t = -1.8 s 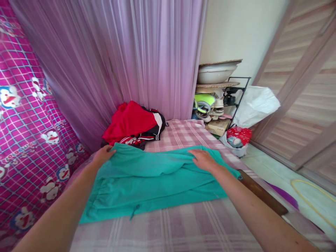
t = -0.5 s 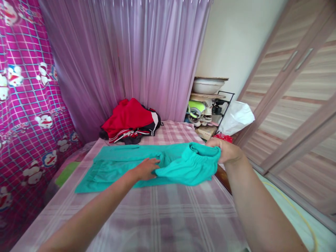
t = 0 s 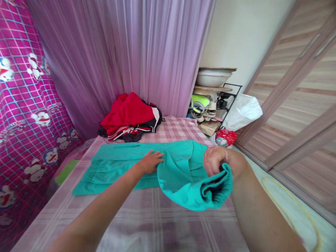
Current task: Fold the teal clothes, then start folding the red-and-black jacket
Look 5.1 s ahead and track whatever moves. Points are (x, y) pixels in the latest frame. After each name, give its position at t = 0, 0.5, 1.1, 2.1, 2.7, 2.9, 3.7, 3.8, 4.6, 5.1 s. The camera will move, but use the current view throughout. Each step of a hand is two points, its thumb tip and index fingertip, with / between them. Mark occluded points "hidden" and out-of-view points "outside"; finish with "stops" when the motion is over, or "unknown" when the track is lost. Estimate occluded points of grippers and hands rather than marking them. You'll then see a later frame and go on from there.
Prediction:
teal garment: (165, 169) (164, 155) (149, 157) (152, 166) (154, 166) (154, 164) (151, 167) stops
left hand: (158, 170)/(165, 161) (154, 159)/(162, 141) (114, 117)/(114, 117) (105, 150)/(100, 146) (147, 159)/(149, 159) (148, 159)/(151, 158) (137, 158)/(134, 150) (137, 158)/(134, 150) (137, 158)/(134, 150) (144, 151)/(142, 147)
right hand: (233, 182)/(220, 175) (173, 119)/(167, 120) (182, 153)/(186, 156) (176, 143)/(176, 142) (181, 144)/(179, 144) (184, 141)/(180, 142) (152, 157)/(153, 150) (154, 156)/(155, 150) (173, 144)/(172, 140) (154, 153)/(155, 149)

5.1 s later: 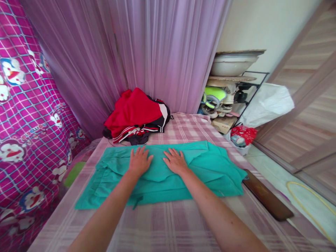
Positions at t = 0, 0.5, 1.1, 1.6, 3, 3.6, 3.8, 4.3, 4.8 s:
left hand: (152, 156)/(149, 151) (133, 155)/(127, 149) (131, 155)/(125, 149) (131, 155)/(125, 149) (133, 155)/(126, 149) (165, 181)/(159, 176) (161, 176)/(159, 175) (156, 169)/(159, 168) (158, 170)/(159, 166)
right hand: (163, 158)/(164, 153) (164, 158)/(164, 153) (176, 150)/(177, 145) (186, 143)/(189, 138) (173, 157)/(172, 149) (178, 160)/(177, 154) (178, 159)/(177, 154) (187, 159)/(179, 153) (190, 159)/(181, 153)

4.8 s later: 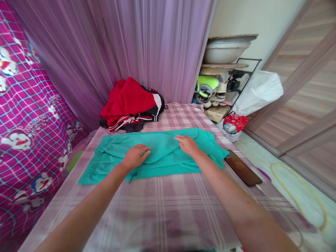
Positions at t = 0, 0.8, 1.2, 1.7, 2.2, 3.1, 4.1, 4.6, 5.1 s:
left hand: (150, 151)/(152, 149) (148, 144)/(144, 138) (135, 144)/(126, 139) stops
right hand: (180, 142)/(172, 138) (158, 146)/(158, 140) (168, 142)/(169, 137) (183, 134)/(183, 132) (186, 133)/(189, 129) (163, 140)/(164, 136) (182, 132)/(187, 129) (157, 146)/(157, 141) (158, 146)/(158, 141)

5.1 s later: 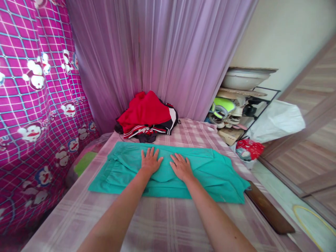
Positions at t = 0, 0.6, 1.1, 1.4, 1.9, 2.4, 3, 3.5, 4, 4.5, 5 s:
left hand: (162, 157)/(158, 149) (140, 153)/(135, 146) (130, 148)/(128, 145) (122, 151)/(117, 154) (123, 139)/(123, 137) (122, 151)/(117, 153) (149, 154)/(148, 148) (143, 154)/(139, 147) (141, 153)/(139, 148) (141, 165)/(139, 156) (138, 164)/(139, 158)
right hand: (171, 162)/(170, 155) (171, 162)/(171, 155) (171, 162)/(171, 155) (171, 161)/(171, 155) (172, 161)/(171, 155) (172, 161)/(171, 155) (171, 161)/(171, 154) (168, 159)/(170, 152) (158, 167)/(160, 159) (177, 166)/(179, 158) (200, 175)/(197, 168)

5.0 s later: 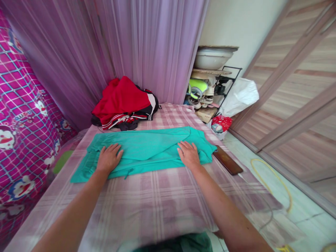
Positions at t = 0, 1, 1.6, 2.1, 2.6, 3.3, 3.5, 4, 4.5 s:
smartphone: (227, 161) (227, 161) (227, 161) (227, 161) (227, 161) (224, 156) (224, 154) (235, 159) (235, 158)
left hand: (121, 151)/(121, 146) (88, 166)/(83, 161) (84, 170)/(84, 164) (85, 172)/(84, 164) (86, 171)/(84, 164) stops
right hand: (178, 149)/(177, 145) (191, 160)/(187, 157) (191, 159)/(187, 156) (191, 159)/(186, 156) (209, 156)/(206, 150) (222, 156)/(220, 153) (224, 152)/(223, 151) (233, 147)/(231, 156) unknown

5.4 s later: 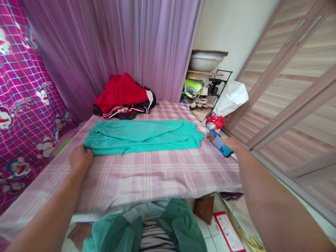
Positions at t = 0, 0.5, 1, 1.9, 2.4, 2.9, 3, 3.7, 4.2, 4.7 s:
teal garment: (145, 137) (144, 136) (144, 136) (144, 136) (148, 137) (150, 137) (152, 137) (149, 137) (149, 142) (147, 142)
smartphone: (219, 143) (220, 144) (217, 144) (213, 145) (220, 152) stops
left hand: (89, 149)/(86, 147) (89, 148)/(87, 147) (89, 149)/(88, 146) (87, 149)/(86, 145) (85, 148)/(85, 145) (88, 146)/(78, 148) (90, 146)/(79, 149) unknown

